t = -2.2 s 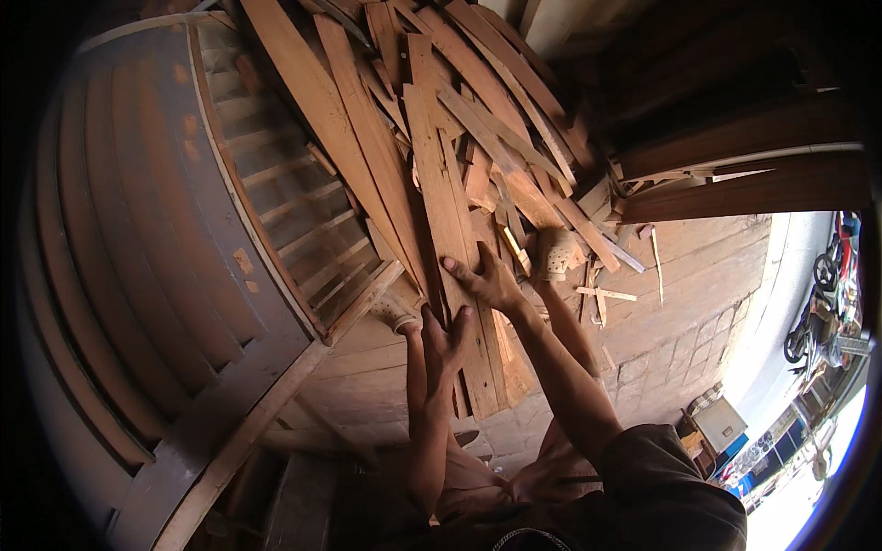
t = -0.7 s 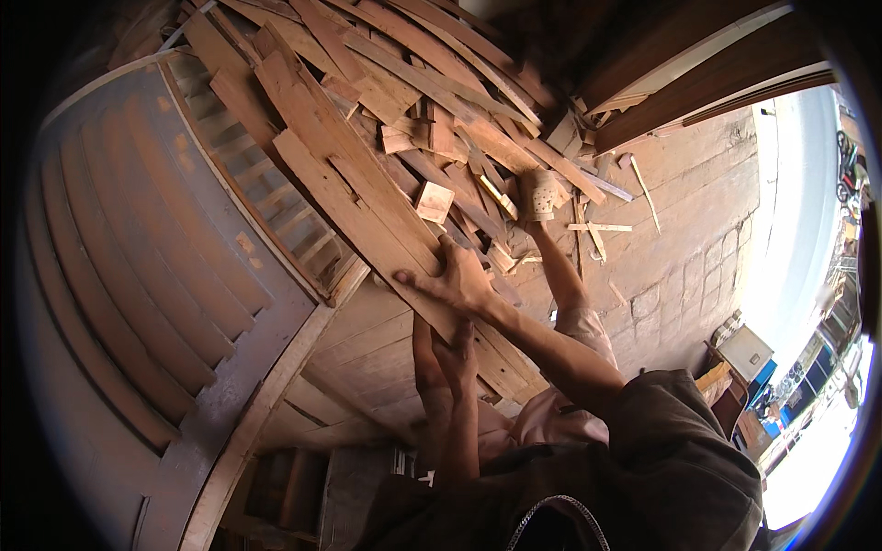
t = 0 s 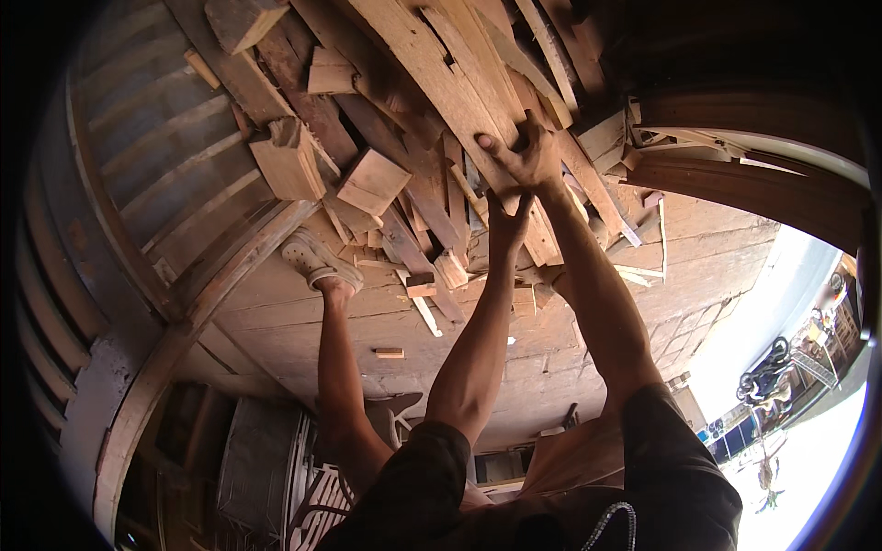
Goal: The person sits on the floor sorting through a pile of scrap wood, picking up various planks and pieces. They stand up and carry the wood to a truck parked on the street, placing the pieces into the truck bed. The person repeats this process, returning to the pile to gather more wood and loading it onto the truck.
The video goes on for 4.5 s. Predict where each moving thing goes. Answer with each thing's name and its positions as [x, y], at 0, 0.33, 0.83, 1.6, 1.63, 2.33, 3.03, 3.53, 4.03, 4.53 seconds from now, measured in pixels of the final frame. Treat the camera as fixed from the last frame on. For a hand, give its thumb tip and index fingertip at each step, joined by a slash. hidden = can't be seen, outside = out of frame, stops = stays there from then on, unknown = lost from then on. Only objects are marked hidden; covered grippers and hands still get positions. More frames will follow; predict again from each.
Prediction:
bundle of long wooden planks: [462, 90] [487, 112] [487, 145] [439, 153] [446, 129] outside outside outside hidden hidden
left hand: [533, 189]/[500, 177] [539, 190]/[516, 180] [522, 214]/[504, 195] [468, 525]/[436, 472] [440, 536]/[405, 484] outside outside unknown
right hand: [479, 140]/[515, 126] [505, 149]/[521, 128] [501, 176]/[501, 163] [437, 362]/[466, 293] [436, 356]/[470, 282] unknown

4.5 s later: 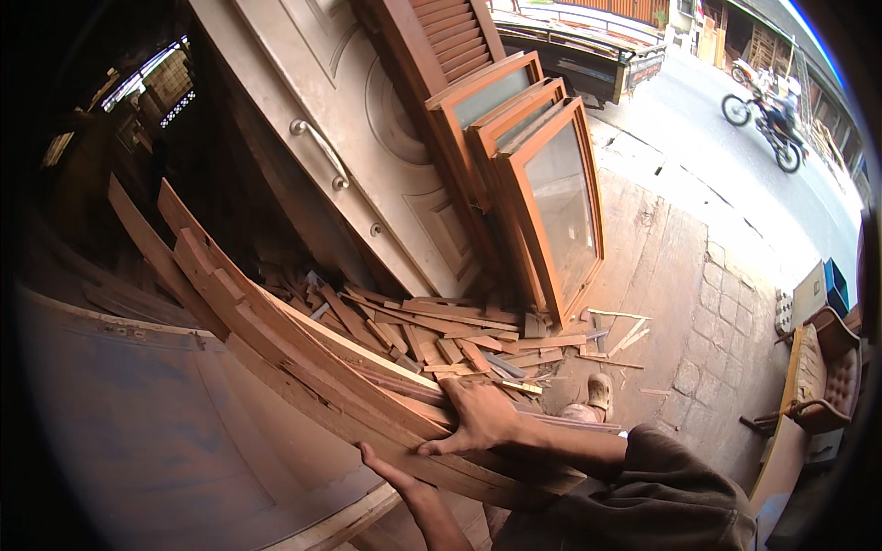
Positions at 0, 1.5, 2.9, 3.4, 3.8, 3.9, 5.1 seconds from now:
bundle of long wooden planks: [324, 379] [746, 165] [683, 54] [673, 34] [655, 27] [652, 26] [611, 48]
left hand: [353, 446]/[364, 423] [753, 191]/[744, 197] [688, 60]/[682, 64] [673, 34]/[668, 37] [649, 20]/[646, 24] [645, 18]/[642, 22] [605, 42]/[600, 49]
right hand: [422, 453]/[449, 392] [776, 201]/[772, 205] [700, 68]/[698, 72] [682, 40]/[682, 44] [659, 25]/[658, 28] [654, 22]/[653, 26] [614, 45]/[616, 50]

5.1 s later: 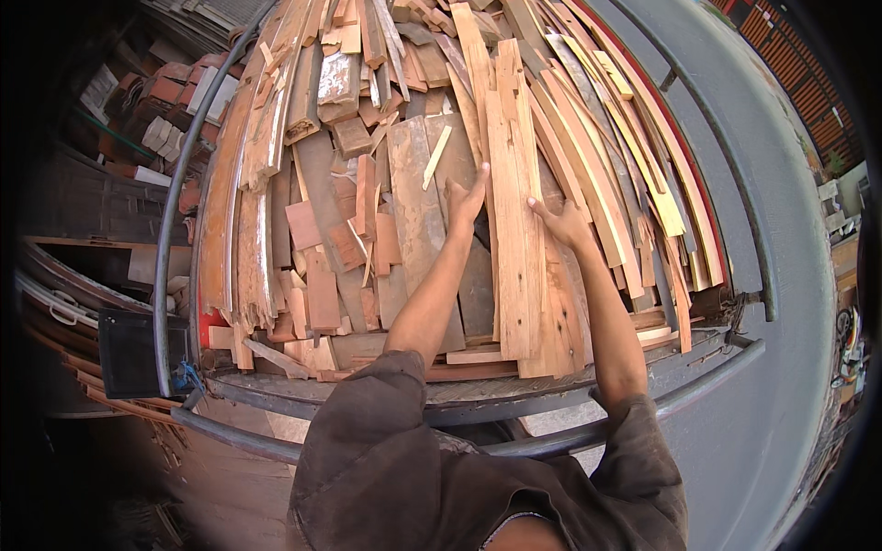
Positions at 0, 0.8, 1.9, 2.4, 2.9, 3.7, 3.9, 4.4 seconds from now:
bundle of long wooden planks: [514, 200] [525, 200] [631, 182] [700, 173] [662, 182] [671, 183] [684, 179] [681, 175]
left hand: [488, 167]/[462, 179] [510, 208]/[493, 214] [594, 166]/[577, 171] [662, 147]/[639, 151] [614, 197]/[624, 195] [622, 220]/[581, 201] [619, 221]/[581, 200] [615, 221]/[576, 200]
right hand: [535, 199]/[565, 208] [521, 216]/[540, 233] [610, 166]/[612, 189] [670, 151]/[666, 174] [617, 181]/[642, 165] [642, 194]/[658, 166] [661, 199]/[676, 171] [666, 220]/[685, 191]

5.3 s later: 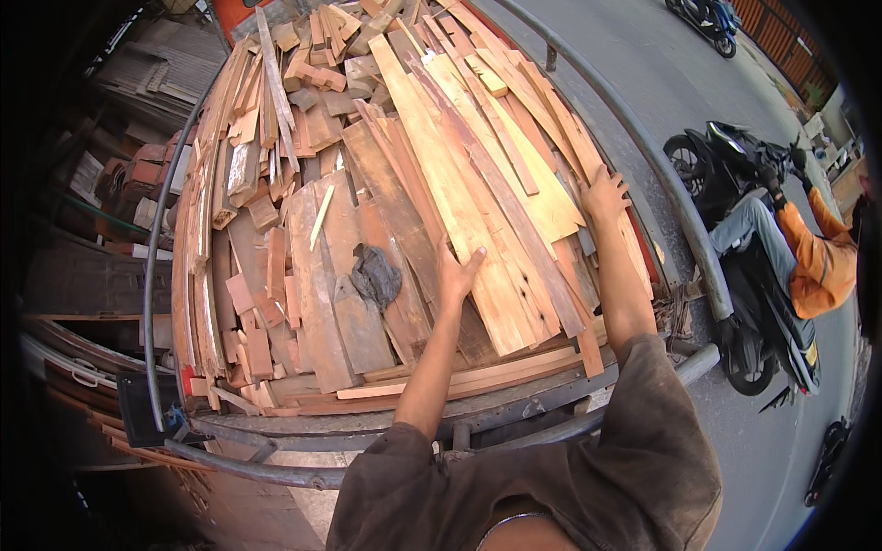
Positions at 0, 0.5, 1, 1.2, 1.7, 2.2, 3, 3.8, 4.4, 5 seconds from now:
bundle of long wooden planks: [572, 145] [573, 142] [599, 178] stops
long pale yellow plank: [448, 200] [446, 198] [461, 200] [470, 201] [463, 208] [441, 210] [521, 164] [571, 157] [578, 169] [561, 137]
wide pale board with nail holes: [503, 227] [503, 227] [503, 227] [493, 193] [484, 164] [472, 170] stops
thin reddish-brown wood strip: [517, 220] [517, 220] [507, 212] [501, 187] [459, 165] [418, 146] [507, 104] [545, 231] stops
left hand: [483, 249]/[448, 234] [479, 248]/[446, 239] [485, 248]/[451, 231] [491, 251]/[460, 233] [459, 231]/[454, 231] [443, 241]/[441, 246] [521, 196]/[497, 193] [354, 273]/[350, 251] [337, 352]/[334, 327] [344, 364]/[338, 336]
right hand: [584, 183]/[608, 167] [592, 180]/[598, 163] [507, 198]/[532, 181] [490, 215]/[527, 197] [459, 227]/[496, 208] [439, 222]/[447, 223] [521, 173]/[544, 160] [576, 202]/[591, 179] [595, 225]/[603, 202] [602, 220]/[605, 197]

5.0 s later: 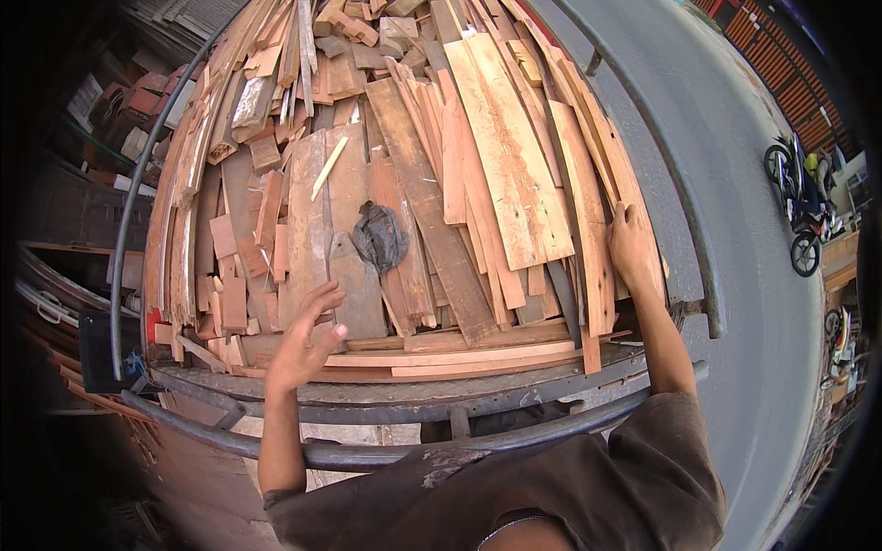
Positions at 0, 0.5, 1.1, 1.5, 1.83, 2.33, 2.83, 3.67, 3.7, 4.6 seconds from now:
long pale yellow plank: [590, 138] [579, 114] [584, 121] [588, 145] [604, 129] [596, 152] stops
wide pale board with nail holes: [510, 152] [510, 152] [510, 152] [510, 152] [510, 152] [510, 152] [510, 152] [501, 150] [500, 150] [524, 211]
thin reddish-brown wood strip: [565, 207] [565, 207] [565, 207] [565, 207] [565, 207] [565, 207] [571, 154] [566, 161] stops
left hand: [345, 329]/[341, 296] [348, 334]/[347, 299] [356, 341]/[357, 306] [352, 343]/[356, 310] [377, 334]/[381, 301] [353, 352]/[347, 307] [360, 357]/[351, 310] [360, 358]/[347, 311] [361, 357]/[347, 310] [356, 365]/[345, 314]
right hand: [618, 224]/[625, 203] [600, 238]/[621, 216] [599, 303]/[621, 267] [599, 359]/[619, 323] [569, 66]/[596, 78] [531, 226]/[532, 195] [557, 158]/[573, 156] [547, 246]/[529, 221] [549, 245]/[531, 220] [512, 355]/[501, 313]

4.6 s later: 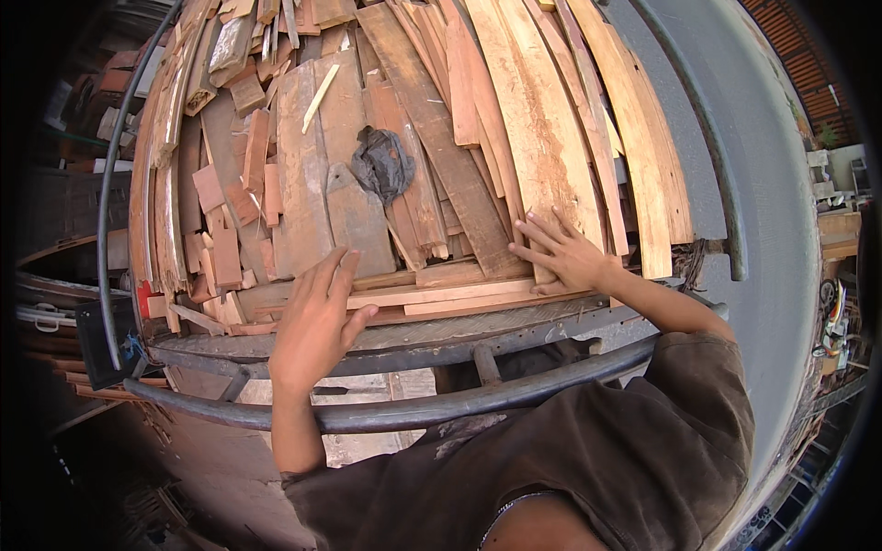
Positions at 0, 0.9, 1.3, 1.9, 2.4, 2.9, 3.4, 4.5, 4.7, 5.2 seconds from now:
left hand: [368, 310]/[352, 252] [365, 311]/[348, 252] [405, 305]/[382, 256] [236, 506]/[207, 490] [327, 482]/[337, 480] [269, 499]/[279, 487] [213, 510]/[221, 507] [190, 515]/[197, 514] [177, 506]/[181, 504] [151, 489]/[154, 488]
right hand: [533, 287]/[519, 241] [574, 181]/[598, 146] [570, 161]/[598, 165] [196, 321]/[188, 294] [143, 453]/[138, 446] [168, 465]/[166, 459] [185, 434]/[192, 431] [163, 460]/[166, 454] [160, 449]/[164, 449] [124, 447]/[126, 444]

